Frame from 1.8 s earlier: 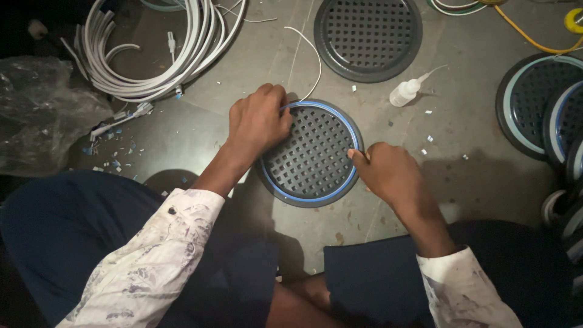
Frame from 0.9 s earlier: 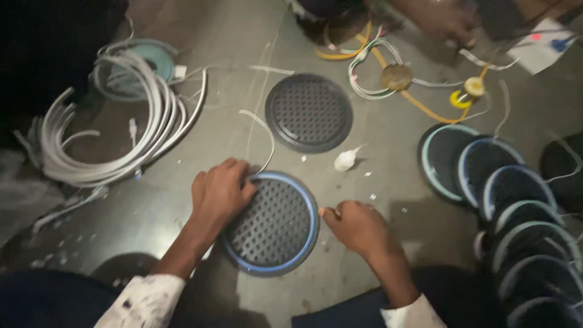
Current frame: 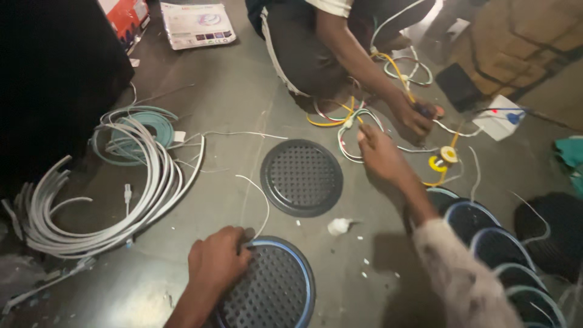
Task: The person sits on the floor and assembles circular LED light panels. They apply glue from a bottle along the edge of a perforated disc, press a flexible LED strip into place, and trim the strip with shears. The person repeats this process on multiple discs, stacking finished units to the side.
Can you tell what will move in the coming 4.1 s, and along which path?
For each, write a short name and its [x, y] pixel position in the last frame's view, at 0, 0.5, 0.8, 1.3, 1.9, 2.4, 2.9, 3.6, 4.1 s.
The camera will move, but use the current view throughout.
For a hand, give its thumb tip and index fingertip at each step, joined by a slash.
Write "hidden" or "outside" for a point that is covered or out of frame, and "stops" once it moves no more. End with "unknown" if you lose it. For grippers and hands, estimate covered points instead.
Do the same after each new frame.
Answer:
black perforated disc with blue LED strip: [264, 290] [271, 259] [271, 257] [270, 264] [261, 286] [262, 287] [265, 284] stops
red and blue handled cutters: hidden hidden hidden [382, 96] [372, 148] [268, 276] [266, 280] [259, 267] [262, 270]
left hand: [244, 250]/[242, 239] [243, 250]/[245, 231] [243, 253]/[248, 232] [243, 251]/[244, 232] [244, 246]/[241, 238] [246, 250]/[241, 242] [246, 252]/[248, 255] [246, 256]/[247, 254] [245, 255]/[246, 263]
right hand: [360, 133]/[359, 122] [365, 105]/[374, 104] [377, 99]/[384, 100] [377, 96]/[381, 99] [391, 161]/[395, 174] [270, 269]/[260, 271] [260, 276]/[257, 281] [261, 278]/[267, 280] [259, 278]/[264, 290]

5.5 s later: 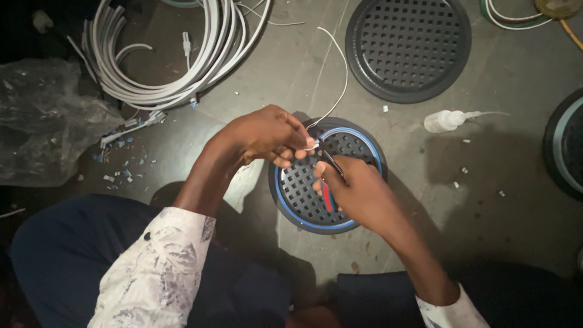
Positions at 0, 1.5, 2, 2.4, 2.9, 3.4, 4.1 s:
red and blue handled cutters: [329, 169] [338, 174] [381, 173] [384, 191] [388, 214] stops
small LED strip offcut: hidden [306, 108] hidden hidden hidden [280, 105] [280, 105]
left hand: [311, 143]/[309, 150] [303, 108]/[302, 115] [319, 115]/[310, 107] [318, 112]/[314, 107] [302, 110]/[300, 106] [306, 133]/[308, 121] [301, 126]/[310, 117]
right hand: [320, 167]/[321, 181] [322, 168]/[331, 178] [370, 174]/[395, 159] [366, 153]/[369, 139] [368, 152]/[364, 134] [369, 152]/[366, 136] [368, 154]/[358, 135]

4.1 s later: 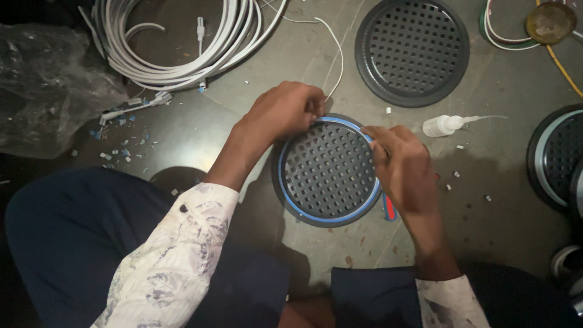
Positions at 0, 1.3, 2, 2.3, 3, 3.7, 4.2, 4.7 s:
red and blue handled cutters: [390, 200] [388, 164] [411, 143] [408, 147] [384, 139] [384, 142] [385, 138] [382, 144]
left hand: [309, 117]/[318, 110] [304, 122]/[327, 118] [362, 126]/[360, 121] [370, 120]/[368, 114] [369, 120]/[365, 118] [367, 124]/[366, 125] [366, 122]/[364, 124] [361, 125]/[363, 130]
right hand: [374, 144]/[365, 127] [389, 172]/[390, 165] [407, 157]/[397, 151] [401, 154]/[398, 149] [382, 149]/[383, 135] [383, 153]/[383, 122] [376, 145]/[387, 130] [378, 149]/[376, 133]

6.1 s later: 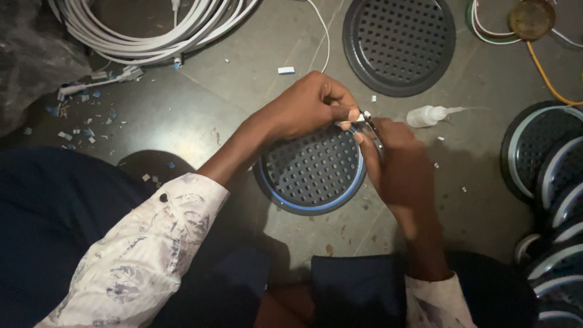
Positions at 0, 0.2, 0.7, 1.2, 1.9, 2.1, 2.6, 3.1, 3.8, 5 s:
red and blue handled cutters: [373, 131] [373, 132] [374, 130] [373, 130] [393, 139] [389, 143] [428, 162] stops
left hand: [357, 114]/[351, 124] [356, 116]/[350, 126] [357, 116]/[351, 124] [355, 112]/[352, 122] [318, 110]/[335, 103] [299, 105]/[314, 99] [300, 100]/[309, 93] [304, 100]/[310, 93] [303, 98]/[317, 95] [316, 111]/[332, 103]
right hand: [361, 137]/[370, 127] [363, 136]/[375, 128] [358, 137]/[370, 125] [359, 127]/[364, 140] [385, 150]/[401, 139] [376, 144]/[398, 130] [365, 142]/[365, 125] [364, 141]/[360, 119] [364, 136]/[353, 117] [366, 137]/[346, 113]

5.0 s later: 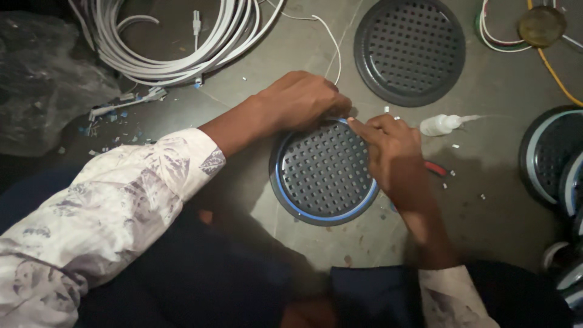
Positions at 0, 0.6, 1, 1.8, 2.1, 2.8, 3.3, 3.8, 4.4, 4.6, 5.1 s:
red and blue handled cutters: [432, 168] [402, 172] [403, 187] [537, 71] [537, 71] [537, 71] hidden hidden hidden hidden hidden
small white glue bottle: [440, 125] [440, 125] [440, 125] [438, 121] [445, 113] [386, 147] [376, 143] [373, 141] [373, 140] [382, 143] [415, 155]
left hand: [323, 122]/[339, 114] [319, 123]/[346, 112] [320, 120]/[348, 112] [320, 115]/[338, 114] [319, 116]/[336, 115] [315, 125]/[337, 119] [310, 125]/[334, 120] [312, 125]/[333, 120] [313, 124]/[333, 120] [314, 125]/[333, 120] [320, 122]/[336, 117]
right hand: [372, 146]/[351, 123] [424, 171]/[414, 159] [432, 189]/[428, 174] [440, 133]/[453, 108] [440, 120]/[444, 98] [388, 157]/[392, 136] [379, 154]/[381, 136] [377, 152]/[380, 135] [377, 151]/[378, 134] [384, 152]/[389, 133] [408, 161]/[414, 141]

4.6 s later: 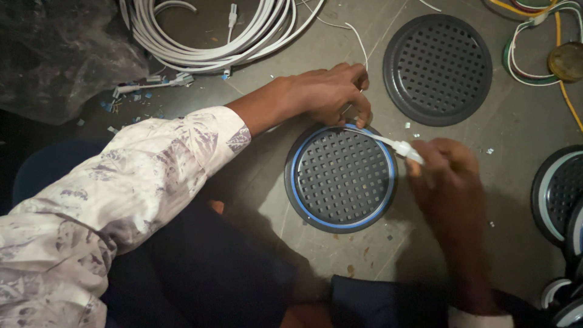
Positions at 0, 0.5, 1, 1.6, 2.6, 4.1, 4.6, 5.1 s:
black perforated disc with blue LED strip: [341, 178] [342, 174] [342, 175] [342, 175] [348, 174] [350, 170] [375, 169] [432, 195]
small white glue bottle: [410, 153] [441, 169] [431, 170] [473, 168] [473, 139] stops
left hand: [340, 129]/[361, 126] [347, 127]/[364, 124] [348, 127]/[365, 124] [348, 126]/[366, 124] [346, 124]/[374, 123] [309, 132]/[299, 137] [341, 155]/[324, 119] [387, 165]/[368, 126]
right hand: [410, 163]/[418, 144] [433, 174]/[443, 155] [421, 177]/[430, 155] [462, 170]/[474, 153] [460, 159]/[488, 152] [401, 173]/[410, 182] [394, 188]/[443, 184] [469, 239]/[513, 199]

